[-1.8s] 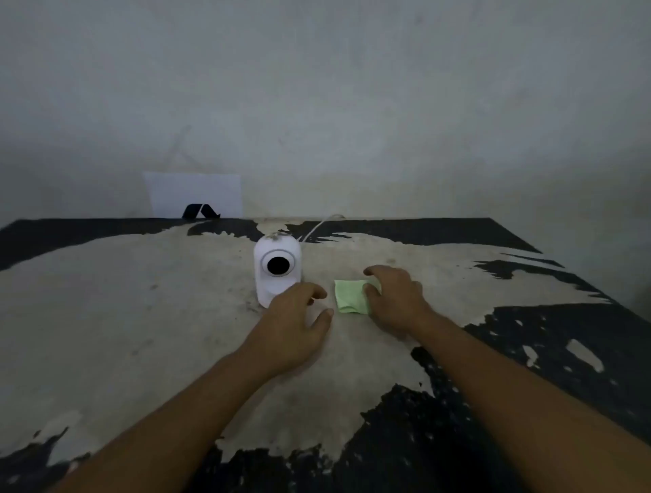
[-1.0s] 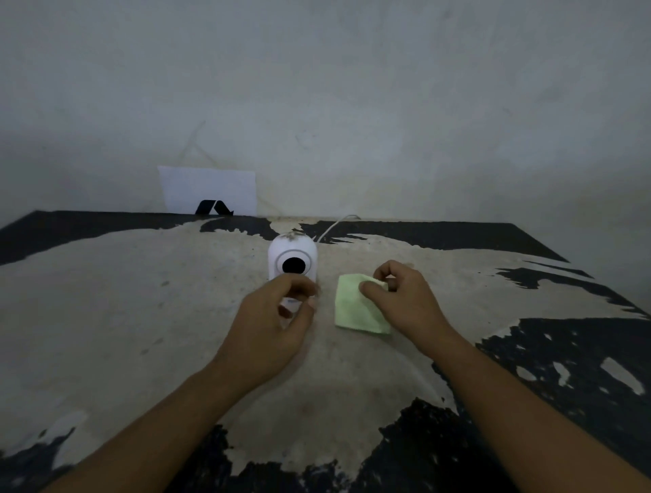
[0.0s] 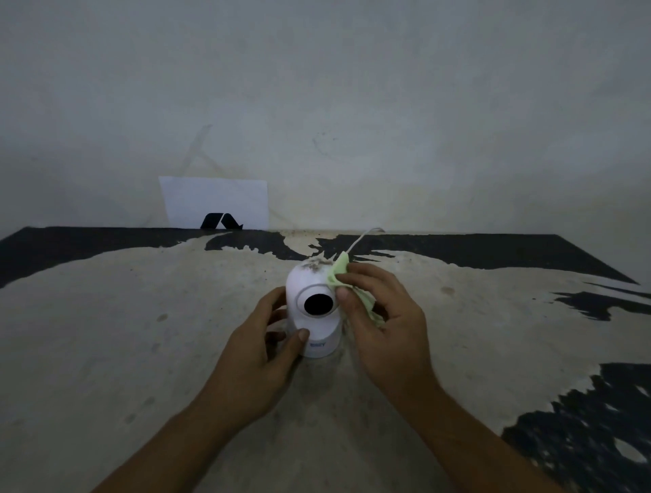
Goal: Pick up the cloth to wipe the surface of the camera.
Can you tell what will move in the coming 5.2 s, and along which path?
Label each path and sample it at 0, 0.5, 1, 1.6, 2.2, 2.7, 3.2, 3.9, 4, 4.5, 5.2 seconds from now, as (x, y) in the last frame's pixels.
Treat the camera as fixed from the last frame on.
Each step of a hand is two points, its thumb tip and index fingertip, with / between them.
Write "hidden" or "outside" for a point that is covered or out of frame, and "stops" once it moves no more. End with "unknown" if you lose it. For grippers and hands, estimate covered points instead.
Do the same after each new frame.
light green cloth: (353, 286) (343, 290) (350, 302) (346, 284) (347, 301) (349, 303) (348, 301) (334, 285) (313, 307) (341, 289) (351, 315)
right hand: (346, 292)/(344, 273) (354, 298)/(350, 277) (359, 301)/(353, 271) (346, 304)/(339, 274) (358, 296)/(354, 268) (363, 299)/(355, 268) (363, 298)/(354, 269) (320, 315)/(319, 285) (304, 331)/(300, 297) (323, 316)/(322, 285) (345, 319)/(346, 313)

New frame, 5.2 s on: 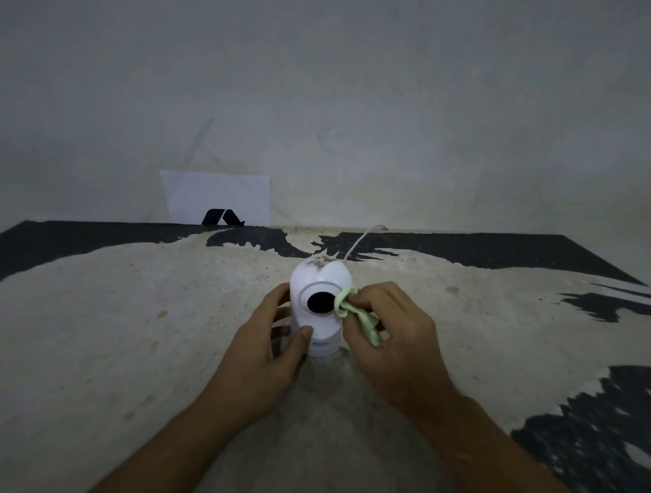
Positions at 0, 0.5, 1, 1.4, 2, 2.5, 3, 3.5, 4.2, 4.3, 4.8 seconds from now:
light green cloth: (358, 314) (340, 352) (366, 326) (363, 306) (359, 281) (350, 256) (337, 259) (332, 257) (349, 276) (354, 289) (354, 280)
right hand: (350, 318)/(351, 311) (334, 346)/(340, 349) (352, 325)/(357, 324) (356, 307)/(355, 282) (364, 302)/(356, 265) (370, 257)/(352, 241) (360, 284)/(344, 256) (364, 281)/(344, 257) (369, 285)/(355, 259) (366, 283)/(352, 262) (351, 276)/(347, 257)

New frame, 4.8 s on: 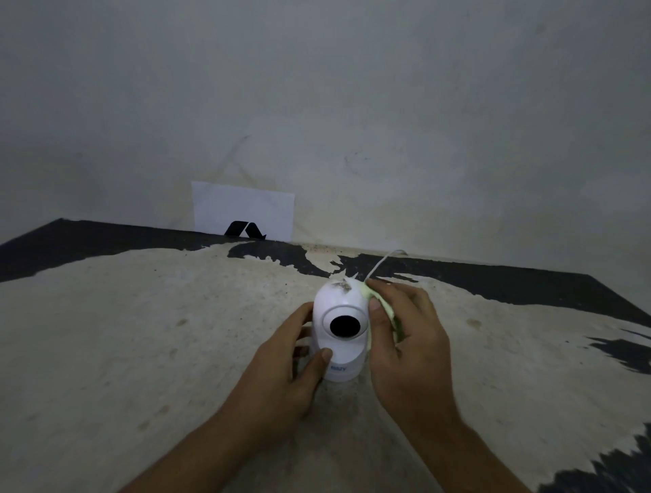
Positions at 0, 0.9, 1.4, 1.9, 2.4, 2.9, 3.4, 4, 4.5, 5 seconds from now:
light green cloth: (379, 306) (366, 289) (364, 300) (358, 307) (333, 288) (367, 293) (376, 281) (349, 283) (345, 306) (379, 343)
left hand: (341, 351)/(333, 304) (336, 348)/(323, 297) (336, 345)/(322, 297) (335, 346)/(320, 297) (332, 343)/(315, 301) (335, 344)/(320, 295) (334, 343)/(296, 285) (336, 346)/(289, 284) (332, 346)/(290, 284) (333, 345)/(311, 296)
right hand: (378, 302)/(373, 281) (366, 309)/(366, 283) (360, 313)/(363, 281) (344, 324)/(350, 292) (332, 326)/(330, 297) (358, 290)/(355, 279) (367, 269)/(366, 278) (340, 285)/(331, 279) (337, 357)/(319, 344) (380, 337)/(379, 321)

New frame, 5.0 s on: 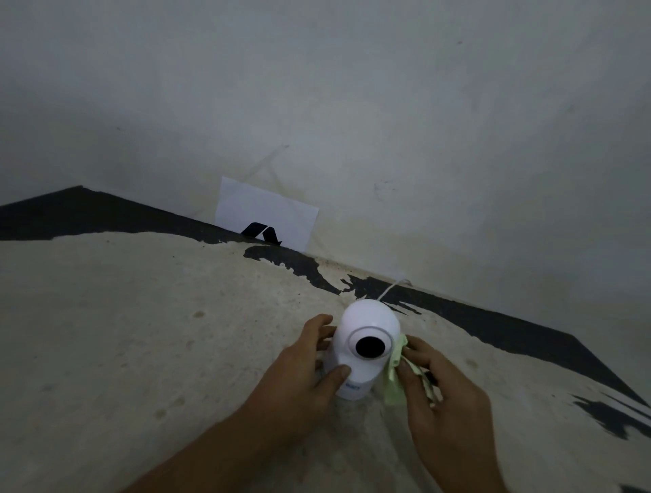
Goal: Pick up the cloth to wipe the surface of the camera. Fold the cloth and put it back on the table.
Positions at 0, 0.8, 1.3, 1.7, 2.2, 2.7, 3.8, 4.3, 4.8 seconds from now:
light green cloth: (400, 370) (382, 378) (377, 361) (370, 340) (360, 335) (383, 364) (468, 440) (514, 427) (488, 406)
left hand: (356, 364)/(338, 313) (355, 367)/(350, 323) (356, 370)/(345, 319) (359, 376)/(334, 307) (354, 377)/(330, 305) (363, 379)/(333, 307) (406, 409)/(399, 373) (498, 419)/(489, 422) (479, 384)/(467, 380)
right hand: (402, 364)/(401, 348) (369, 409)/(365, 376) (384, 382)/(381, 363) (382, 358)/(378, 335) (363, 346)/(363, 315) (373, 382)/(378, 357) (493, 414)/(449, 397) (520, 412)/(494, 404) (507, 391)/(485, 385)

